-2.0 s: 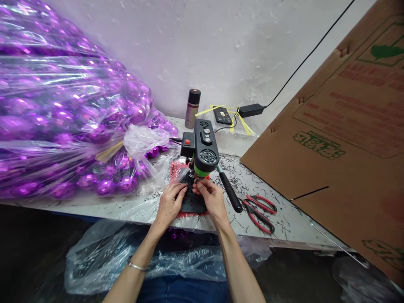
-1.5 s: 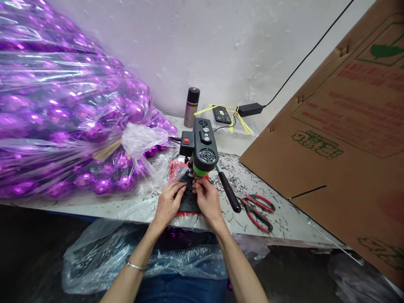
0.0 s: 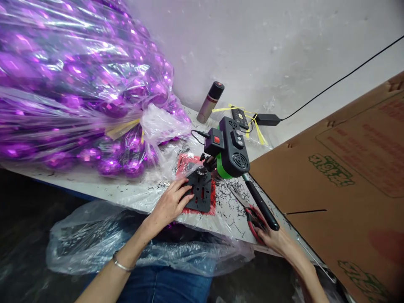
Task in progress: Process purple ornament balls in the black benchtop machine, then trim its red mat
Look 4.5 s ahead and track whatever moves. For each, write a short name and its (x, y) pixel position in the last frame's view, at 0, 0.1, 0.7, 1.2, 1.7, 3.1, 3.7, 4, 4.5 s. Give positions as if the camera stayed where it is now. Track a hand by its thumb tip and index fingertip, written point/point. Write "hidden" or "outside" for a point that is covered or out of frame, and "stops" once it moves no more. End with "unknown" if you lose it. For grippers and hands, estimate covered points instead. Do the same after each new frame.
red and black handled scissors: (249, 213) (248, 214) (238, 222) (223, 203) (221, 199) (228, 190) (222, 199) stops
left hand: (191, 195)/(193, 188) (192, 197)/(193, 187) (190, 194)/(191, 181) stops

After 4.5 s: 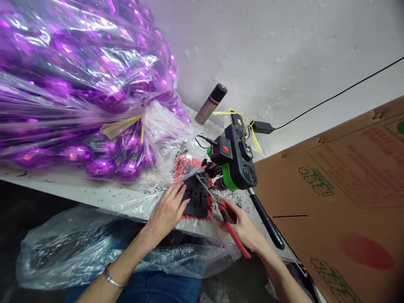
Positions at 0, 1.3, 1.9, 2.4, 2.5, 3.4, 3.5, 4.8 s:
right hand: (220, 218)/(215, 199) (228, 213)/(224, 188) (224, 206)/(223, 185) (218, 216)/(214, 193) (219, 213)/(216, 191) (224, 211)/(218, 187) (223, 212)/(217, 189) (227, 208)/(221, 187)

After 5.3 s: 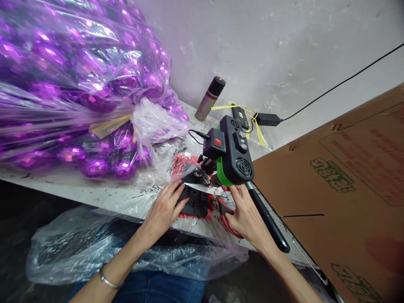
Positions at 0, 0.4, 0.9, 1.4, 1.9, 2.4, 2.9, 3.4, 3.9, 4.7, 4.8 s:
right hand: (225, 205)/(221, 184) (224, 203)/(219, 186) (215, 209)/(215, 186) (228, 211)/(221, 183) (229, 209)/(221, 187) (222, 205)/(219, 183) (216, 208)/(214, 186) (217, 213)/(213, 191) (228, 203)/(222, 185) (224, 207)/(219, 184) (222, 207)/(218, 184)

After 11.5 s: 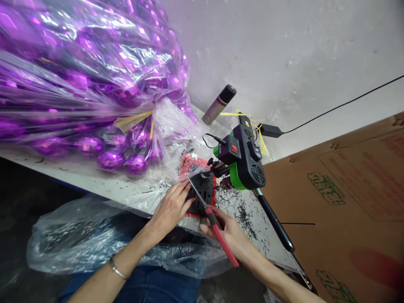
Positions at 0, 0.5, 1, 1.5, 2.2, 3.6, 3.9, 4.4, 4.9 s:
red and black handled scissors: (210, 215) (224, 249) (220, 251) (218, 251) (220, 251) (217, 250) stops
left hand: (191, 197)/(195, 185) (209, 190)/(212, 188) (211, 189)/(215, 188) (215, 191)/(213, 188) (218, 192)/(213, 188) (218, 190)/(213, 188) (216, 188)/(212, 185) (221, 192)/(214, 188) (216, 192)/(214, 187)
right hand: (199, 224)/(200, 208) (212, 259)/(214, 234) (211, 258)/(212, 234) (209, 264)/(211, 235) (209, 260)/(211, 235) (207, 260)/(209, 235) stops

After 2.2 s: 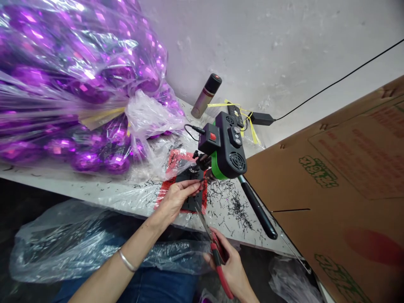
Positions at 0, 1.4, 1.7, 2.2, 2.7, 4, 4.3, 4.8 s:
red and black handled scissors: (213, 245) (211, 244) (211, 244) (211, 242) (210, 243) (220, 205) (218, 202) (215, 198)
left hand: (204, 185)/(200, 182) (205, 184)/(200, 181) (203, 182)/(200, 179) (207, 185)/(202, 181) (204, 186)/(201, 181) (181, 193)/(180, 182) stops
right hand: (202, 255)/(205, 230) (200, 255)/(202, 230) (199, 255)/(202, 230) (199, 254)/(202, 230) (199, 254)/(202, 230) (222, 211)/(221, 191) (218, 207)/(218, 187) (216, 205)/(216, 184)

